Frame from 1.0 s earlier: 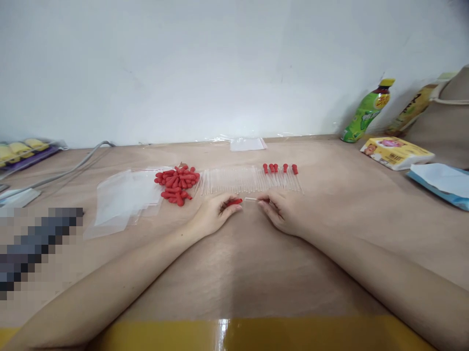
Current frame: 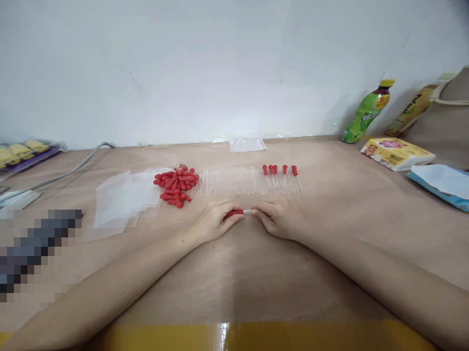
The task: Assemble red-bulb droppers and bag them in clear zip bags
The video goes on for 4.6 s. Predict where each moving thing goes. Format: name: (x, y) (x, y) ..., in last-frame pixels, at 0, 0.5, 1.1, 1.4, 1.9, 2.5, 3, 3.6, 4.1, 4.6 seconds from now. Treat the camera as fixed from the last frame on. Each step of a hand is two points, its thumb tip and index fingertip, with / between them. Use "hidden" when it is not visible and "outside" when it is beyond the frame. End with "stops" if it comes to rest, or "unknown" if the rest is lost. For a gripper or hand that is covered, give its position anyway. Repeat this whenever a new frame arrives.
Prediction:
red rubber bulb: (236, 213) (236, 212) (248, 192) (305, 165) (297, 169) (301, 169) stops
clear glass dropper tube: (248, 212) (247, 211) (263, 195) (313, 173) (302, 182) hidden hidden hidden (305, 184) (305, 184)
red rubber bulb: hidden hidden hidden hidden hidden hidden (176, 174) (208, 187) (240, 200) (226, 203)
clear glass dropper tube: hidden hidden hidden hidden hidden hidden hidden (311, 161) (310, 156) (259, 188)
left hand: (242, 214)/(242, 215) (244, 215)/(244, 214) (241, 210)/(241, 192) (239, 210)/(241, 192) (239, 209)/(241, 194) (238, 207)/(240, 196) (186, 173)/(184, 173) unknown
right hand: (254, 211)/(252, 214) (250, 210)/(253, 219) (265, 194)/(269, 202) (309, 169)/(310, 177) (302, 175)/(301, 176) (295, 180)/(298, 183) (295, 179)/(298, 183) (311, 166)/(309, 173) (309, 163)/(306, 167) (271, 192)/(263, 190)

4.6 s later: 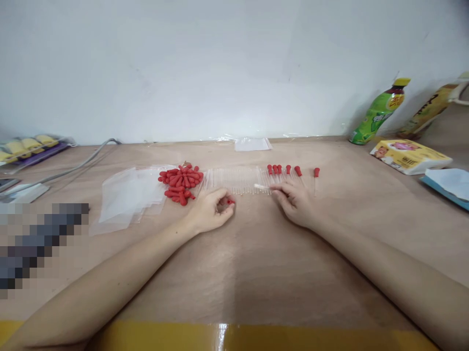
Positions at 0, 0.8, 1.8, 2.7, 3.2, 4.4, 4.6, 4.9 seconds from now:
red rubber bulb: (317, 173) (317, 173) (317, 173) (317, 173) hidden (375, 239) (337, 180) (340, 176)
clear glass dropper tube: (316, 186) (316, 186) (316, 186) (316, 186) (316, 186) (350, 222) (338, 165) hidden
red rubber bulb: (230, 202) (239, 201) (242, 212) (242, 214) (311, 162) (308, 169) stops
clear glass dropper tube: (264, 188) (255, 203) (257, 211) (255, 213) (321, 170) (319, 183) stops
left hand: (232, 206)/(234, 205) (242, 203)/(245, 204) (248, 216)/(249, 215) (249, 217)/(252, 215) (244, 210)/(242, 190) (244, 212)/(246, 197) stops
right hand: (276, 192)/(268, 190) (266, 206)/(259, 206) (264, 212)/(262, 216) (258, 213)/(265, 224) (314, 170)/(319, 178) (343, 217)/(348, 218) (334, 173)/(337, 172) (335, 180)/(333, 178)

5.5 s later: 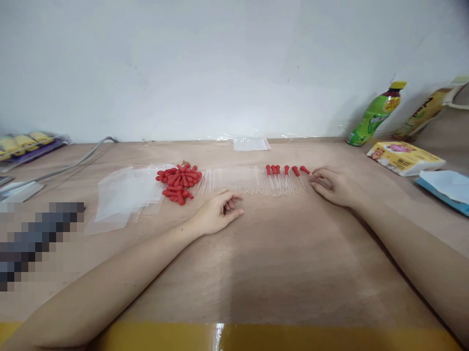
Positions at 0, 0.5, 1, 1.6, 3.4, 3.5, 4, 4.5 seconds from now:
red rubber bulb: (330, 174) (326, 173) (313, 168) (308, 171) stops
right hand: (314, 184)/(311, 181) (334, 174)/(324, 169) (310, 173)/(309, 172) (308, 169)/(307, 172) (300, 169)/(309, 172) (288, 170)/(297, 174) (268, 178)/(282, 179) unknown

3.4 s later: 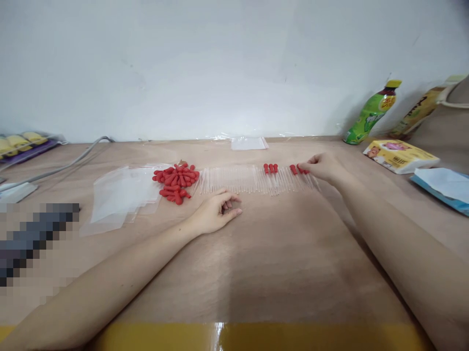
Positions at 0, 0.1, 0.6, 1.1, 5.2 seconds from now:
right hand: (298, 168)/(307, 171) (286, 169)/(296, 173) (266, 177)/(280, 178) unknown

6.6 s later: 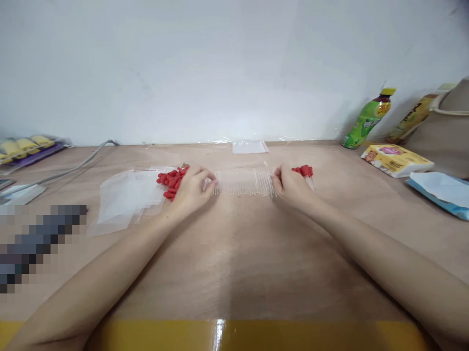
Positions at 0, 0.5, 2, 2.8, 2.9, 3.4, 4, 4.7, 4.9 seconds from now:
red rubber bulb: hidden (197, 175) (234, 205) (236, 209) (237, 209) (237, 212) (236, 210) (295, 164) (294, 171)
clear glass dropper tube: (273, 181) (255, 196) (249, 206) (251, 208) (251, 210) (249, 212) (249, 211) (300, 175) (297, 182)
left hand: (215, 182)/(215, 184) (199, 176)/(201, 179) (240, 209)/(242, 205) (241, 215)/(243, 206) (241, 213)/(243, 208) (241, 215)/(243, 212) (240, 213)/(242, 209) (238, 214)/(242, 204) (239, 214)/(242, 206)
right hand: (273, 177)/(274, 178) (266, 202)/(255, 197) (257, 210)/(255, 211) (261, 212)/(257, 212) (262, 212)/(258, 213) (256, 212)/(255, 215) (256, 213)/(255, 215) (296, 172)/(302, 182) (299, 174)/(304, 183)

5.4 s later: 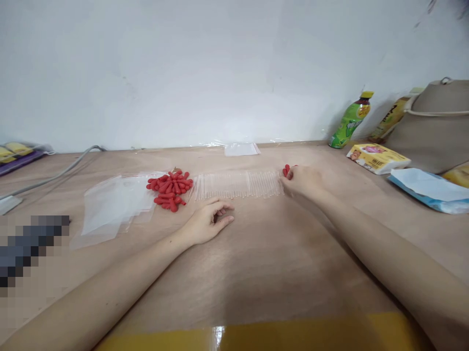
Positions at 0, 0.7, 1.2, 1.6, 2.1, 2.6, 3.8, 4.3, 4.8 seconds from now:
red rubber bulb: hidden hidden (172, 207) (191, 215) (199, 194) (229, 209) (232, 218) stops
clear glass dropper tube: hidden (274, 185) (268, 198) (265, 194) (256, 190) (245, 207) (245, 217) stops
red rubber bulb: hidden hidden (182, 203) (198, 210) stops
left hand: (231, 217)/(235, 212) (196, 201)/(186, 201) (178, 201)/(167, 205) (191, 206)/(188, 209) (205, 198)/(204, 193) (234, 212)/(233, 209) (238, 221)/(238, 220) stops
right hand: (283, 178)/(290, 184) (274, 179)/(277, 181) (269, 197)/(271, 200) (268, 197)/(269, 200) (267, 198)/(262, 194) (258, 209)/(251, 209) (252, 215)/(251, 220) stops

